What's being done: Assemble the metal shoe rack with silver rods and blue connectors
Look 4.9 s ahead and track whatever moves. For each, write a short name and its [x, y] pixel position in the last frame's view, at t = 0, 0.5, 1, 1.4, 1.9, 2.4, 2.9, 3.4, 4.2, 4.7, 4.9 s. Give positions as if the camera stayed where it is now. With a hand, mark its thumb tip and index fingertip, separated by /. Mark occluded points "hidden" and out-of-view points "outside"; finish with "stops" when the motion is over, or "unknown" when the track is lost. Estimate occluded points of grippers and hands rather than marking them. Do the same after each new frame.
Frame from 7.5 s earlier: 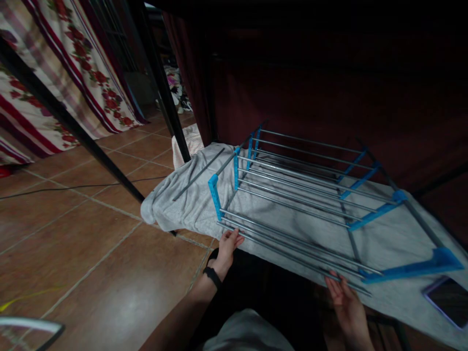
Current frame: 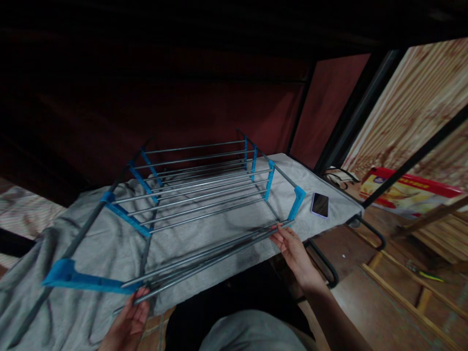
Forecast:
silver metal rod: [214, 260] [198, 262] [199, 247] [194, 236] [196, 227] [177, 221] [167, 220] [163, 217] [137, 203] [184, 114] [255, 162]
left hand: [139, 300]/[136, 292] [144, 290]/[143, 283] [155, 264]/[151, 257] [173, 241]/[170, 232] [191, 228]/[188, 220] [161, 220]/[157, 213] [161, 219]/[156, 212] [182, 216]/[176, 209] [190, 210]/[181, 201] [197, 217]/[190, 200] [195, 222]/[197, 207]
right hand: [280, 228]/[280, 230] [272, 227]/[273, 226] [265, 222]/[266, 221] [260, 221]/[260, 219] [258, 220]/[257, 218] [262, 219]/[263, 217] [254, 221]/[256, 217] [251, 223]/[252, 217] [241, 230]/[242, 222] stops

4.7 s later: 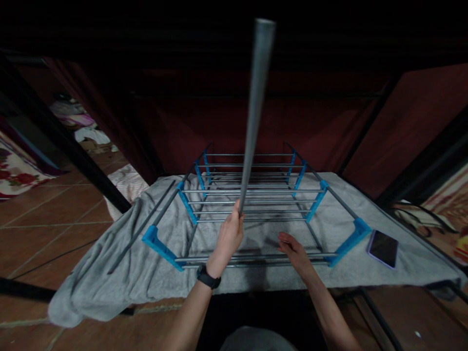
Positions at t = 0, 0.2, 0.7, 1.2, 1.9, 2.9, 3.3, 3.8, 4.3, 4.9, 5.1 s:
silver metal rod: [253, 127] [311, 178] [291, 223] [254, 228] [258, 232] [256, 232] [255, 231] [253, 228] [255, 227] [253, 234] [253, 238]
left hand: [244, 219]/[240, 202] [241, 223]/[245, 210] [226, 232]/[239, 220] [224, 232]/[233, 225] [221, 233]/[228, 230] [211, 234]/[216, 231] [205, 232]/[207, 228] [199, 226]/[195, 223] unknown
right hand: [279, 244]/[280, 236] [280, 243]/[280, 236] [288, 239]/[288, 231] [298, 234]/[298, 233] [301, 234]/[303, 234] [302, 233]/[305, 233] [305, 231]/[307, 233] [309, 230]/[311, 234] [316, 229]/[317, 234] [318, 233]/[320, 233] [318, 234]/[319, 232]

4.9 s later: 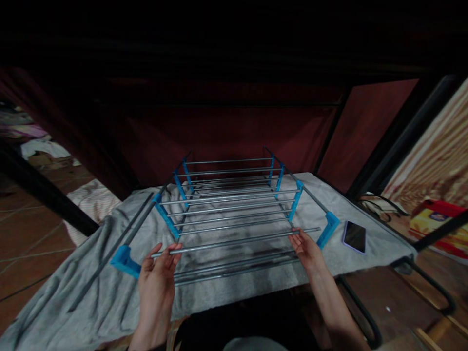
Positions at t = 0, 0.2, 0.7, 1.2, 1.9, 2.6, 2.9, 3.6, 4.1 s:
silver metal rod: [237, 241] [238, 244] [234, 250] [235, 252] [235, 251] [236, 251] [236, 251] [240, 247] [243, 245]
left hand: [171, 251]/[163, 247] [169, 258]/[163, 254] [159, 274]/[156, 275] [162, 282]/[160, 284] [163, 279]/[165, 277] [164, 277]/[166, 274] [168, 276]/[168, 273] [178, 266]/[177, 267] [200, 258]/[198, 256]

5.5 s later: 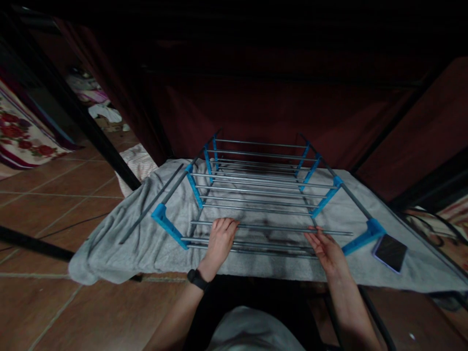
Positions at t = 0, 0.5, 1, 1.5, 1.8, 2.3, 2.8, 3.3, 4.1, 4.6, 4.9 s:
left hand: [236, 231]/[241, 225] [235, 230]/[241, 225] [236, 230]/[242, 227] [235, 230]/[243, 228] [235, 231]/[243, 228] [235, 230]/[239, 227] [225, 228]/[229, 225] [215, 226]/[218, 223] [208, 220]/[207, 217] [200, 216]/[197, 210] [199, 217]/[199, 213]

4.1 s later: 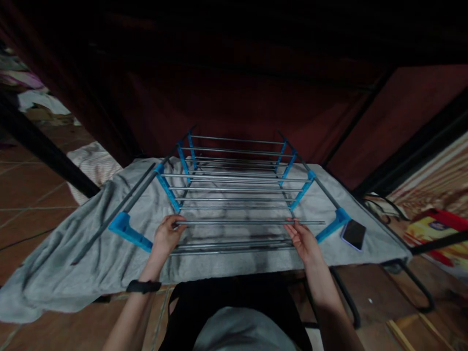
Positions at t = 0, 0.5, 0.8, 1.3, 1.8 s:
silver metal rod: [247, 222] [243, 221] [245, 223] [226, 234] [216, 240]
left hand: [185, 225]/[184, 221] [175, 221]/[171, 215] [173, 222]/[173, 219] [147, 239]/[142, 245] [138, 239]/[135, 242]

